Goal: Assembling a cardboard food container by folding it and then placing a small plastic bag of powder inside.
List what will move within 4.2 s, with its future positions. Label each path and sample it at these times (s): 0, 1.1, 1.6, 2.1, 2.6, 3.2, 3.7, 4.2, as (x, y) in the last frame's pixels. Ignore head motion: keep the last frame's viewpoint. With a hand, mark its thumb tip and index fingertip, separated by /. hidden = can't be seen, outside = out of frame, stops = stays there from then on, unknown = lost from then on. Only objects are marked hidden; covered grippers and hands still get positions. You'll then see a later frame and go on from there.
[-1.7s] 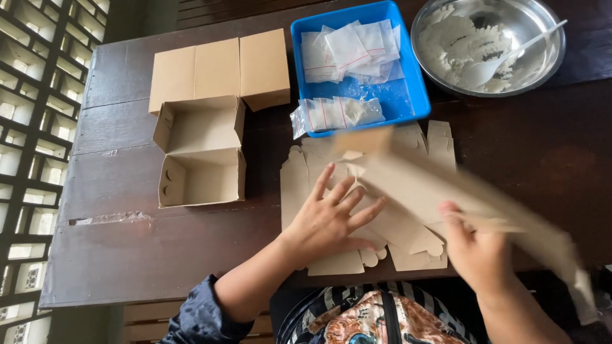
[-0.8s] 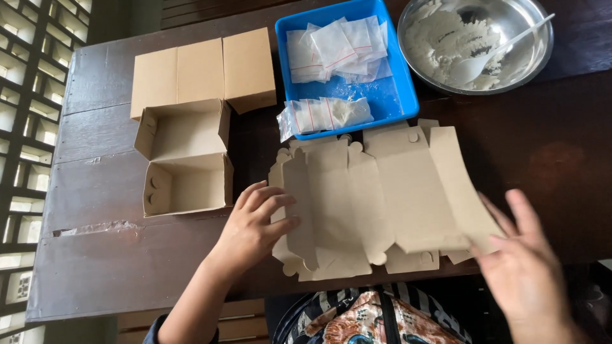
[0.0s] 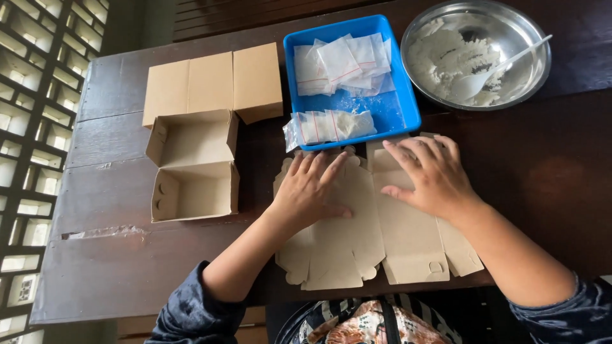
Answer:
left hand: (350, 217)/(348, 151) (342, 221)/(336, 150) (339, 224)/(335, 161) (338, 247)/(335, 193) (322, 241)/(336, 188) (328, 213)/(334, 192) (326, 193)/(342, 189) (347, 220)/(370, 192)
right hand: (385, 191)/(386, 144) (377, 193)/(364, 159) (374, 200)/(359, 183) (370, 217)/(355, 188) (369, 216)/(357, 182) (360, 238)/(352, 189) (370, 212)/(354, 191) (379, 225)/(369, 184)

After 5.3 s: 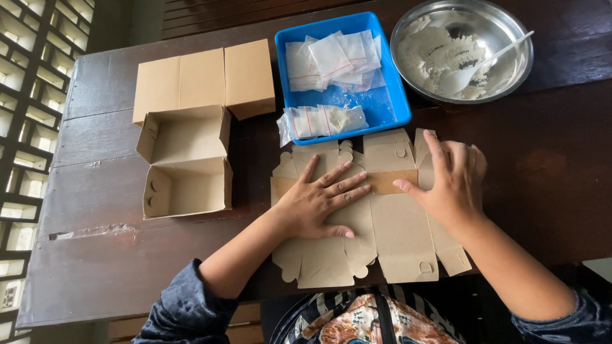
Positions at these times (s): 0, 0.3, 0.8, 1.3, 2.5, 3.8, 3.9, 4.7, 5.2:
left hand: (355, 240)/(371, 188) (355, 240)/(371, 188) (355, 231)/(359, 183) (357, 237)/(343, 178) (362, 246)/(348, 181) (358, 246)/(355, 186) (360, 245)/(355, 184) (332, 212)/(325, 188) (346, 200)/(340, 179)
right hand: (401, 183)/(424, 135) (396, 193)/(402, 169) (356, 229)/(363, 173) (357, 220)/(376, 168) (354, 219)/(365, 171) (351, 226)/(359, 177) (351, 226)/(361, 175) (420, 182)/(432, 141) (423, 169)/(429, 150)

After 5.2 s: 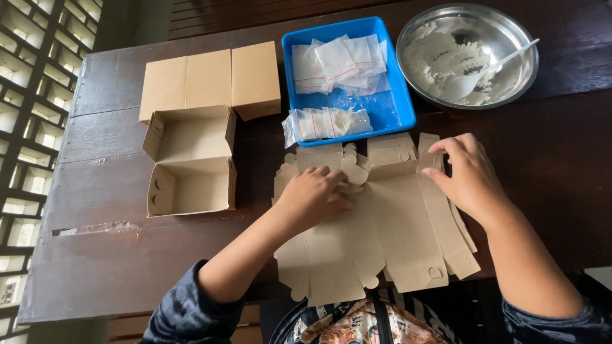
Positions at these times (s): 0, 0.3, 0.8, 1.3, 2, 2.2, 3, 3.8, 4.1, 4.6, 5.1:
foldable brown cardboard box blank: (375, 229) (376, 230) (399, 154) (365, 202) (361, 235) (361, 236) (367, 234) stops
left hand: (350, 202)/(345, 182) (379, 172)/(373, 174) (328, 120)/(327, 127) (215, 222)/(261, 193) (313, 180)/(304, 164) (332, 205)/(318, 175) (361, 263)/(331, 196) (380, 234)/(354, 177) (380, 241)/(356, 180) (375, 246)/(357, 186) (370, 241)/(340, 181)
right hand: (428, 173)/(434, 154) (439, 165)/(443, 157) (473, 242)/(425, 184) (442, 187)/(437, 150) (401, 175)/(383, 175) (391, 199)/(380, 182) (391, 189)/(368, 158) (388, 193)/(361, 184) (372, 234)/(354, 196) (366, 235)/(364, 184) (359, 235)/(362, 178)

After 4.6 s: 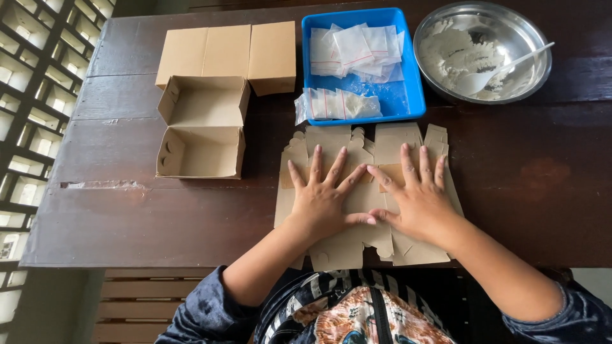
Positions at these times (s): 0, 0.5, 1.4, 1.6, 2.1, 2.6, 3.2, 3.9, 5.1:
left hand: (375, 224)/(364, 167) (371, 220)/(347, 161) (371, 225)/(358, 164) (364, 219)/(354, 164) (359, 227)/(340, 170) (388, 201)/(389, 144) (367, 147)/(367, 146) (391, 152)/(392, 149) (392, 150)/(396, 146)
right hand: (367, 215)/(370, 168) (361, 214)/(369, 161) (361, 213)/(356, 169) (361, 213)/(360, 169) (386, 200)/(392, 159) (443, 179)/(445, 146) (424, 146)/(426, 139) (419, 149)/(410, 145) (418, 148)/(412, 149)

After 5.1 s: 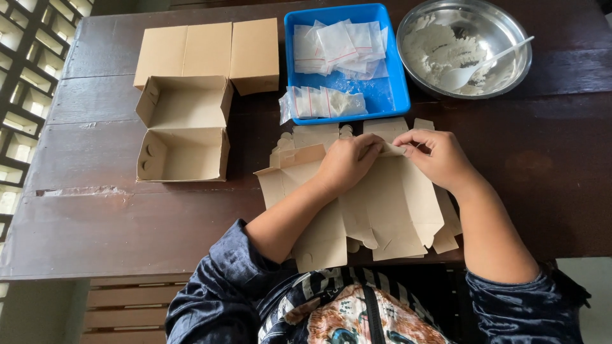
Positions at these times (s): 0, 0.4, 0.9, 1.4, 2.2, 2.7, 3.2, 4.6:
foldable brown cardboard box blank: (354, 199) (352, 198) (354, 200) (352, 199) (354, 201) (355, 202) (353, 205) (359, 210)
left hand: (377, 147)/(381, 142) (377, 154)/(381, 143) (379, 151)/(381, 149) (376, 148)/(375, 139) (345, 164)/(349, 145) (351, 161)/(353, 160) (363, 162)/(370, 160) (362, 163)/(374, 163)
right hand: (403, 144)/(397, 145) (401, 143)/(399, 141) (401, 140)/(398, 129) (402, 144)/(391, 137) (404, 152)/(390, 145) (391, 152)/(384, 147) (387, 158)/(381, 154) (386, 162)/(387, 157)

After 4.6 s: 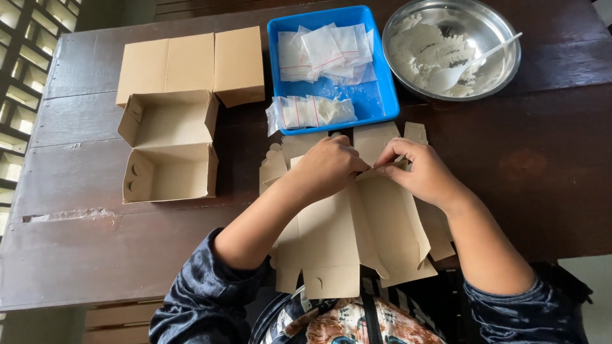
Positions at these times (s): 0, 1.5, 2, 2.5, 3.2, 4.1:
left hand: (353, 173)/(364, 172) (358, 171)/(377, 139) (363, 175)/(381, 129) (356, 173)/(373, 127) (356, 166)/(350, 177) (322, 151)/(340, 133)
right hand: (377, 171)/(378, 166) (379, 169)/(382, 167) (373, 173)/(378, 172) (378, 173)/(383, 172) (405, 151)/(401, 147) (403, 161)/(382, 148)

